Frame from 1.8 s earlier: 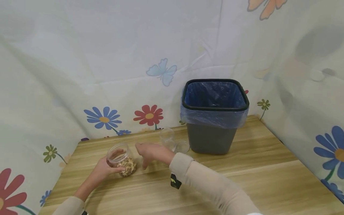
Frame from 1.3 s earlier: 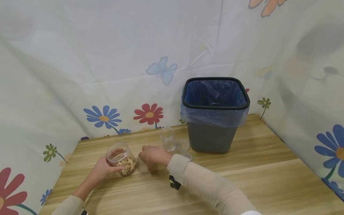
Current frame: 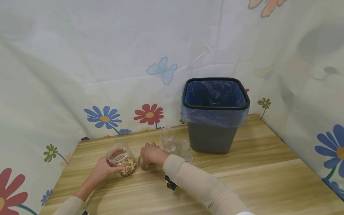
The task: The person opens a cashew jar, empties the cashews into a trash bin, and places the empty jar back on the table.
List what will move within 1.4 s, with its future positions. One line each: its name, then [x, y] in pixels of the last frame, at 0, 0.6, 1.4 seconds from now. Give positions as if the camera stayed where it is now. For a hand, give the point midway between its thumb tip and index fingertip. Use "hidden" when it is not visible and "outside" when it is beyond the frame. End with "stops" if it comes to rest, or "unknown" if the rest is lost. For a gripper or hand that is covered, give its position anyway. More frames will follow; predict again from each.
right hand: [142, 162] [137, 146] [150, 112]

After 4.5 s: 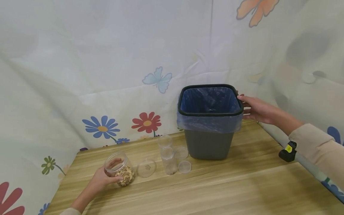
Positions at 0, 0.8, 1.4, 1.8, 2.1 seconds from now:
clear plastic cashew jar: hidden [121, 171] [121, 153] [122, 141] [128, 133]

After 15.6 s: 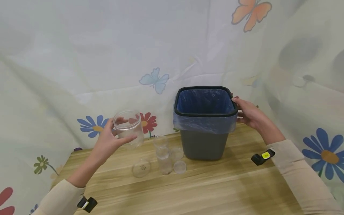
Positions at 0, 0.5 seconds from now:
clear plastic cashew jar: [129, 129] [114, 158]
left hand: [127, 127] [113, 153]

